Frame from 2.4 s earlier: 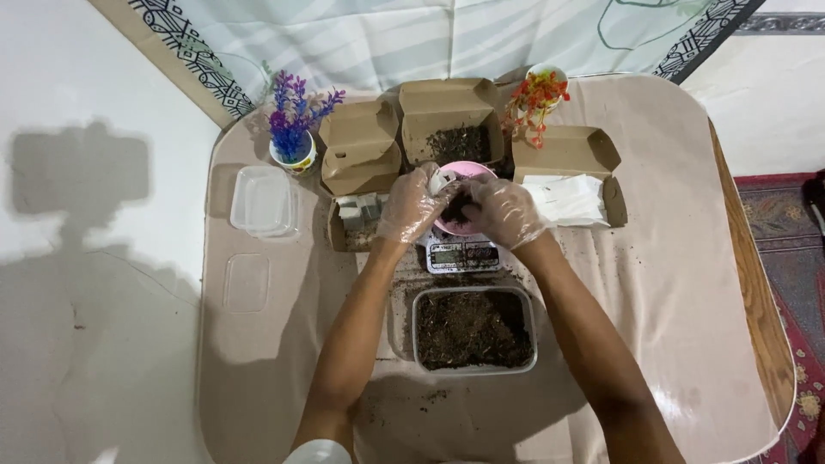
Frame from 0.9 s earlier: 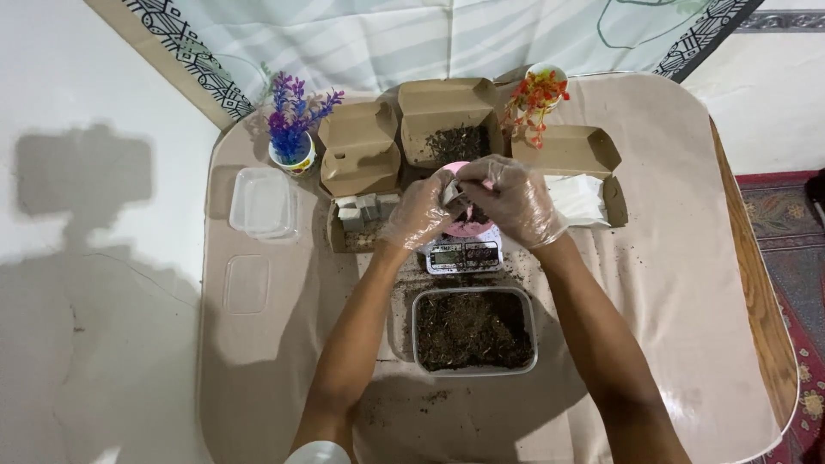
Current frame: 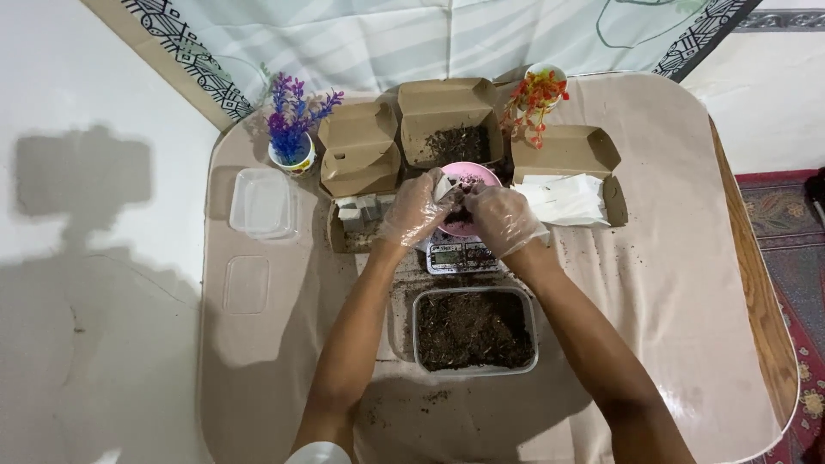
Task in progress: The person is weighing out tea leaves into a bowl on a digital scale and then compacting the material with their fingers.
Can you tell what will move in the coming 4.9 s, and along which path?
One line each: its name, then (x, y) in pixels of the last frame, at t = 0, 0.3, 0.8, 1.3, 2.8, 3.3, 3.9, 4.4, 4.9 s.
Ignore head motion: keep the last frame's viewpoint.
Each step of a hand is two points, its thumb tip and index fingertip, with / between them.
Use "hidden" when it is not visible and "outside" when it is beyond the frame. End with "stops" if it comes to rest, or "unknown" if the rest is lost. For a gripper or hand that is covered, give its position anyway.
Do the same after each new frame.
left hand: (456, 201)/(445, 189) (459, 200)/(450, 190) (473, 204)/(466, 190) (449, 196)/(441, 187) (454, 189)/(441, 179) (453, 195)/(443, 185) stops
right hand: (473, 212)/(473, 210) (473, 210)/(479, 202) (461, 186)/(458, 175) (452, 202)/(449, 196) (459, 214)/(447, 191) (460, 195)/(449, 189) (442, 223)/(450, 216) (459, 232)/(463, 227) (467, 212)/(465, 211)

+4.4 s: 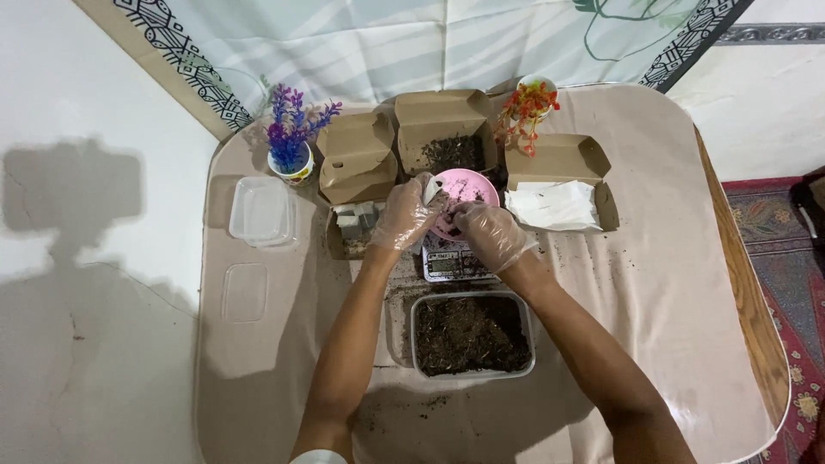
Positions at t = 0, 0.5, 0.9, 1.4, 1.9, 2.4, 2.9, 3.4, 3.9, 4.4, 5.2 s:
small white filter sachet: (432, 189) (434, 192) (448, 195) (456, 204) (447, 196) (438, 195) (443, 194) (449, 197) (449, 203) (465, 191) (469, 208)
left hand: (448, 199)/(437, 195) (449, 202)/(439, 193) (464, 212)/(459, 198) (472, 209)/(461, 207) (459, 211)/(451, 200) (454, 207)/(442, 198) (473, 202)/(463, 192) (485, 196)/(482, 169) (467, 213)/(479, 191) (467, 218)/(448, 163) (451, 185)/(448, 163)
right hand: (457, 239)/(461, 234) (464, 220)/(462, 218) (471, 190)/(470, 182) (465, 194)/(462, 184) (476, 205)/(466, 189) (460, 237)/(460, 225) (479, 182)/(477, 173) (454, 181)/(442, 177) (457, 196)/(446, 180) (472, 183)/(470, 178) (471, 191)/(474, 199)

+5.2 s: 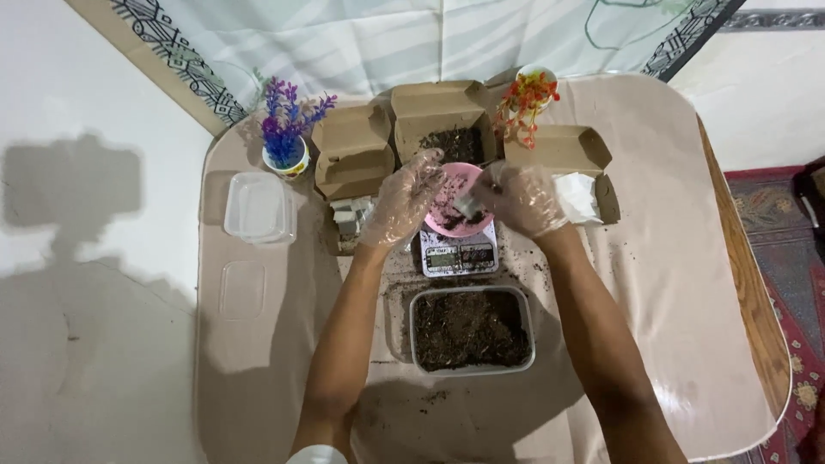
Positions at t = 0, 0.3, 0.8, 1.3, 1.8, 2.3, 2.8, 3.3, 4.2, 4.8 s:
small white filter sachet: (468, 202) (478, 192) (463, 194) (462, 190) (476, 191) (464, 200) (458, 207) (458, 220) (348, 208) (369, 217)
left hand: (449, 179)/(447, 157) (450, 183)/(448, 164) (462, 195)/(457, 180) (458, 194)/(459, 191) (449, 194)/(453, 176) (464, 206)/(461, 183) (456, 200)/(451, 191) (460, 202)/(457, 208) (357, 211)/(353, 207) (361, 219)/(365, 223)
right hand: (471, 185)/(473, 193) (468, 187)/(473, 191) (463, 198)/(467, 192) (460, 192)/(460, 174) (477, 181)/(478, 177) (472, 191)/(470, 190) (471, 193)/(462, 185) (474, 207)/(464, 201) (493, 293)/(490, 283) (537, 355)/(533, 349)

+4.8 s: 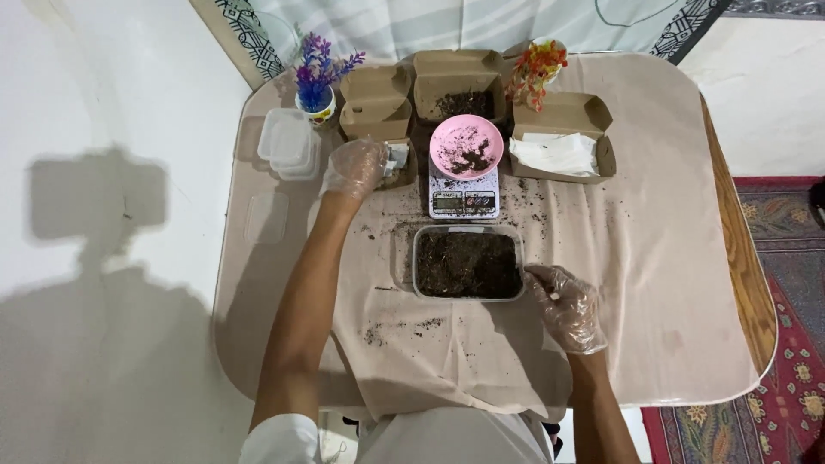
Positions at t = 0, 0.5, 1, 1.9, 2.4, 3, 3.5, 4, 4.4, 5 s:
small white filter sachet: (385, 162) (374, 163) (363, 163) stops
left hand: (379, 155)/(382, 162) (364, 154)/(369, 140) (398, 243)/(405, 231) (442, 280)/(444, 252) (440, 247)/(436, 247) (449, 243)/(442, 246) (452, 246)/(450, 240) (460, 245)/(448, 249) (451, 259)/(445, 259) (454, 252)/(449, 254)
right hand: (527, 273)/(524, 268) (520, 277)/(522, 270) (498, 286)/(490, 272) (468, 291)/(453, 264) (470, 263)/(464, 250) (475, 273)/(470, 266) (478, 274)/(473, 270) (478, 278)/(474, 278) (482, 225)/(478, 216) (486, 125)/(474, 116)

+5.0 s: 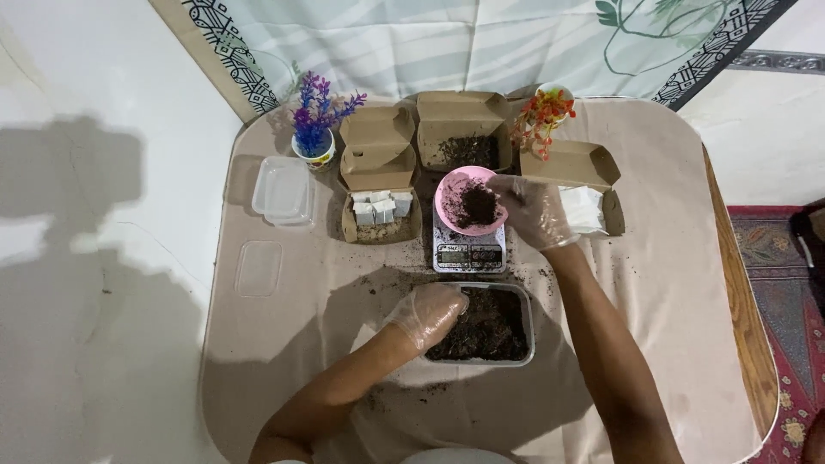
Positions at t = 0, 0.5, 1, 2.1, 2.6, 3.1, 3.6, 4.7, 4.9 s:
left hand: (460, 311)/(455, 312) (453, 313)/(451, 318) (438, 311)/(445, 323) (442, 309)/(449, 320) (458, 313)/(451, 319) (457, 315)/(452, 315) (460, 312)/(451, 317) (470, 210)/(472, 217) (467, 206)/(469, 210)
right hand: (500, 192)/(487, 181) (473, 350)/(467, 339) (475, 354)/(457, 342) (478, 332)/(477, 335) (489, 315)/(483, 308) (476, 202)/(474, 191) (488, 195)/(481, 182) (490, 204)/(509, 199) (484, 195)/(503, 195)

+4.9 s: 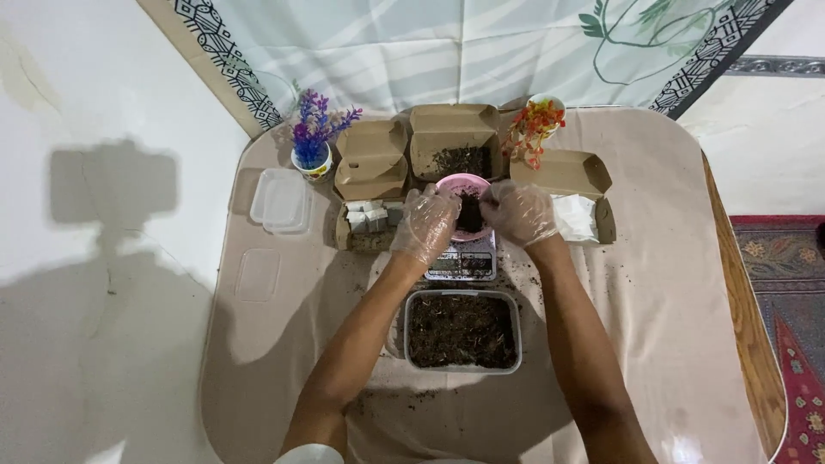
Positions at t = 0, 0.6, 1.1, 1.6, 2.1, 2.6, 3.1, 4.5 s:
left hand: (450, 216)/(454, 219) (454, 189)/(447, 188) (452, 199)/(454, 203) (462, 202)/(460, 206) (457, 207)/(451, 206) (453, 169)/(453, 153) (461, 194)/(459, 195) (460, 215)/(453, 215)
right hand: (470, 205)/(489, 205) (474, 224)/(472, 215) (470, 243)/(466, 233) stops

